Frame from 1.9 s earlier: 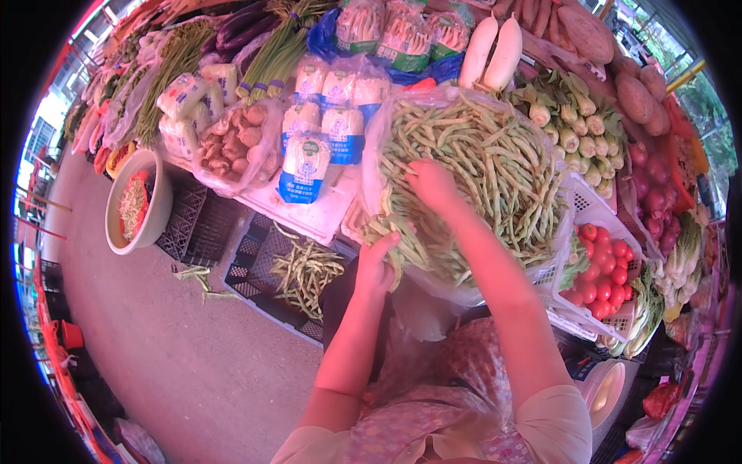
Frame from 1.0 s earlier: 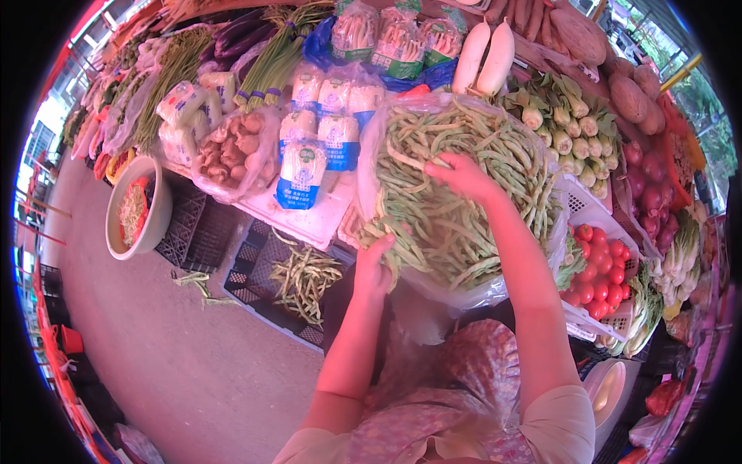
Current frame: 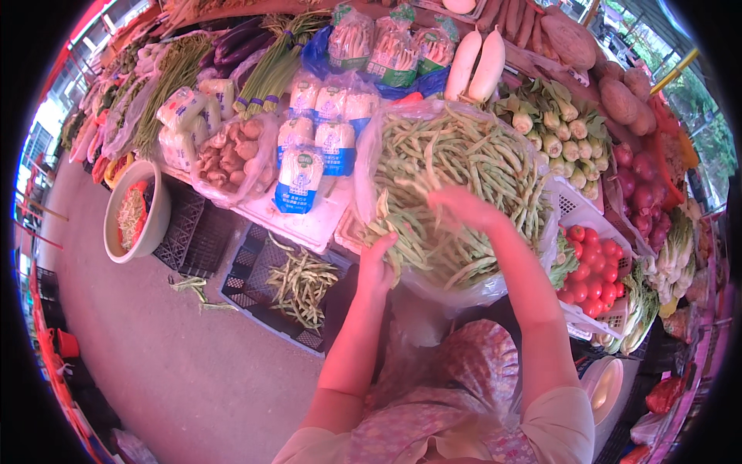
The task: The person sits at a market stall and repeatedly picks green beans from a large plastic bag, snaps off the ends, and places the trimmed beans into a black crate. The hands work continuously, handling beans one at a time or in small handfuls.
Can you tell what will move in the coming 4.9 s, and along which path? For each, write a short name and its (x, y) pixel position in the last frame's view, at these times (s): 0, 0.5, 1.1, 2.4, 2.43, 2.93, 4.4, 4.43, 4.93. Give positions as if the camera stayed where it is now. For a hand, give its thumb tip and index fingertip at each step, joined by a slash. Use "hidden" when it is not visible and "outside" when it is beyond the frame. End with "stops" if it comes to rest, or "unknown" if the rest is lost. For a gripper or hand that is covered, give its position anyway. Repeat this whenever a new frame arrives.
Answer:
handful of green beans: (394, 234) (385, 243) (290, 282) hidden hidden hidden hidden hidden hidden
handful of green beans: hidden hidden hidden hidden hidden (399, 218) (381, 201) (382, 201) (395, 205)
left hand: (393, 234)/(394, 217) (397, 238)/(401, 229) (272, 273)/(277, 270) (395, 205)/(404, 208) (395, 205)/(403, 208) (389, 202)/(398, 206) (391, 198)/(400, 201) (391, 198)/(400, 200) (409, 195)/(409, 191)
right hand: (430, 198)/(430, 206) (416, 270)/(423, 267) (409, 194)/(414, 189) (415, 215)/(413, 206) (414, 221)/(411, 213) (407, 181)/(410, 164) (411, 164)/(410, 158) (414, 163)/(412, 158) (429, 222)/(423, 214)

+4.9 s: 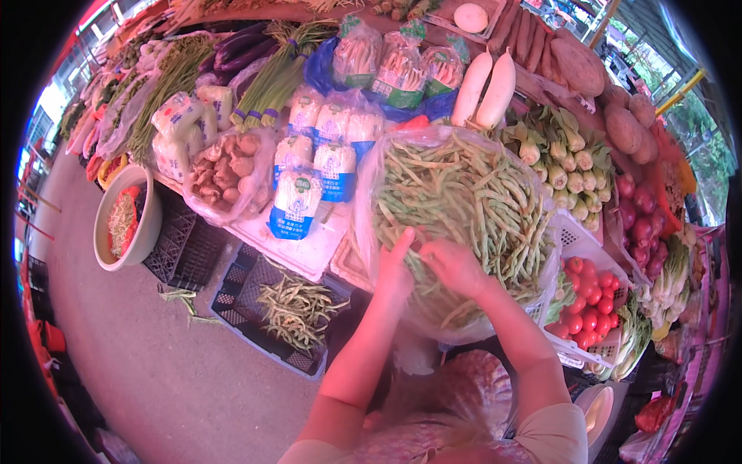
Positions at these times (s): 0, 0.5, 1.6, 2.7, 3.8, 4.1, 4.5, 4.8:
handful of green beans: (397, 240) (392, 245) (399, 235) (440, 295) (428, 369) (418, 366) stops
left hand: (412, 231)/(411, 226) (403, 235)/(395, 224) (420, 241)/(405, 223) (446, 294)/(446, 283) (441, 369)/(447, 354) (430, 362)/(435, 358) (425, 363)/(427, 360) (419, 353)/(424, 348)
right hand: (430, 258)/(425, 249) (420, 203)/(414, 190) (412, 197)/(416, 189) (479, 296)/(465, 302) (451, 370)/(439, 362) (440, 371)/(433, 359) (437, 369)/(427, 368) (449, 355)/(444, 348)

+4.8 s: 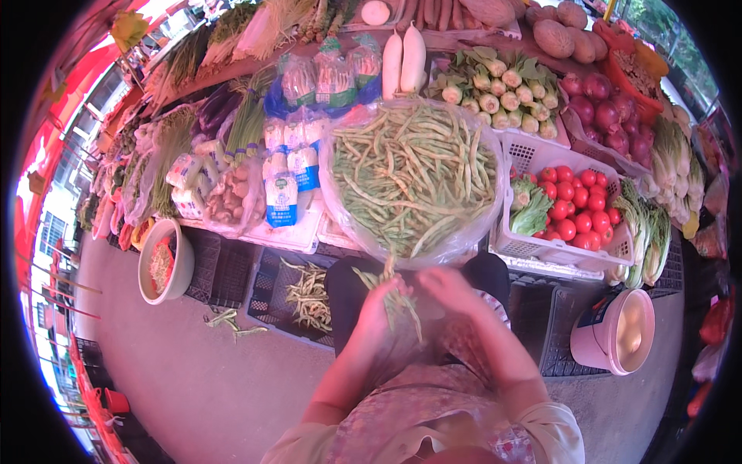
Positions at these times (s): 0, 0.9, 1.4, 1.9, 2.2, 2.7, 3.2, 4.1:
handful of green beans: (393, 292) (385, 277) (389, 275) (370, 259) stops
left hand: (394, 281)/(400, 278) (388, 269)/(393, 272) (386, 265)/(396, 260) (364, 249)/(371, 243) (369, 247)/(376, 244) (367, 250)/(374, 244) (372, 250)/(383, 239) (370, 251)/(375, 246)
right hand: (422, 278)/(419, 275) (397, 204)/(406, 206) (416, 297)/(421, 295) (421, 231)/(424, 225) (402, 186)/(405, 176) (405, 190)/(407, 186) (397, 242)/(399, 234) (414, 187)/(413, 175)

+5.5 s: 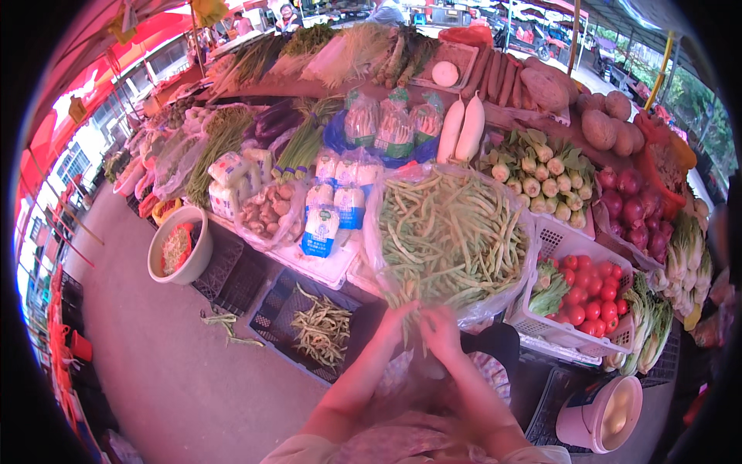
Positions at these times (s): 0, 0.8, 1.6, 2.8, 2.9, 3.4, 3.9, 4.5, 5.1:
handful of green beans: (408, 309) (415, 330) (420, 350) (422, 353) (423, 354) (424, 363) (420, 313) (420, 280) (416, 284)
left hand: (413, 303)/(417, 298) (419, 321)/(425, 320) (429, 349)/(432, 343) (430, 351)/(432, 352) (430, 354)/(434, 355) (433, 366)/(439, 361) (419, 298)/(427, 297) (425, 278)/(432, 273) (414, 272)/(421, 271)
right hand: (423, 322)/(424, 310) (411, 336)/(420, 317) (416, 368)/(411, 360) (418, 364)/(413, 365) (419, 364)/(415, 365) (423, 374)/(420, 370) (452, 289)/(450, 284) (432, 239)/(438, 230) (439, 260)/(443, 263)

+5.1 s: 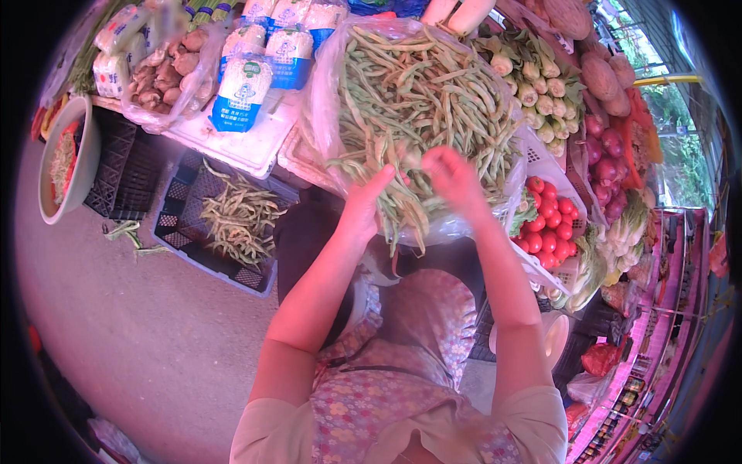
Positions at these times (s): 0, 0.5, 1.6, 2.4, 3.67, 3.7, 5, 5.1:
handful of green beans: (390, 186) (378, 180) (379, 173) (385, 178) (393, 185) stops
left hand: (390, 170)/(395, 166) (381, 168)/(379, 158) (385, 164)/(385, 158) (392, 169)/(390, 159) (392, 183)/(398, 163) (391, 182)/(397, 164) (394, 177)/(405, 162) (396, 179)/(406, 162)
right hand: (428, 158)/(429, 162) (415, 132)/(412, 120) (389, 90)/(390, 82) (414, 111)/(415, 108) (402, 144)/(399, 137) (401, 143)/(399, 135) (529, 128)/(521, 122) (493, 136)/(485, 131)

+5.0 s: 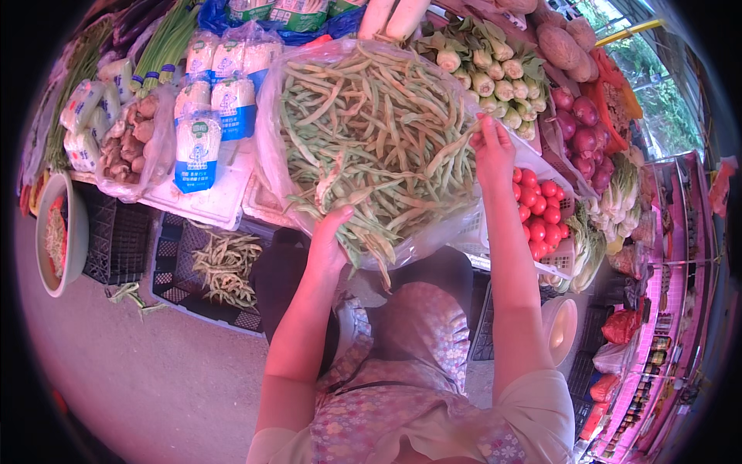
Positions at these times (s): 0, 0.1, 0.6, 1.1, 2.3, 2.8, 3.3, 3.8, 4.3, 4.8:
handful of green beans: (348, 215) (350, 216) (266, 245) (233, 263) hidden hidden hidden hidden hidden hidden
small bunch of green beans: hidden hidden hidden hidden (326, 184) (376, 184) (367, 185) (351, 187) (356, 186) (360, 186)
left hand: (348, 209)/(359, 189) (350, 210)/(360, 189) (249, 245)/(260, 212) (210, 272)/(223, 265) (355, 165)/(372, 167) (385, 194)/(394, 181) (391, 192)/(400, 193) (353, 167)/(366, 179) (385, 176)/(388, 207) (383, 176)/(383, 216)
right hand: (483, 122)/(474, 118) (445, 142)/(436, 137) (307, 205)/(297, 192) (398, 128)/(392, 121) (366, 131)/(364, 125) (392, 130)/(392, 133) (386, 180)/(382, 173) (403, 158)/(411, 154) (370, 149)/(358, 128) (368, 162)/(354, 124)

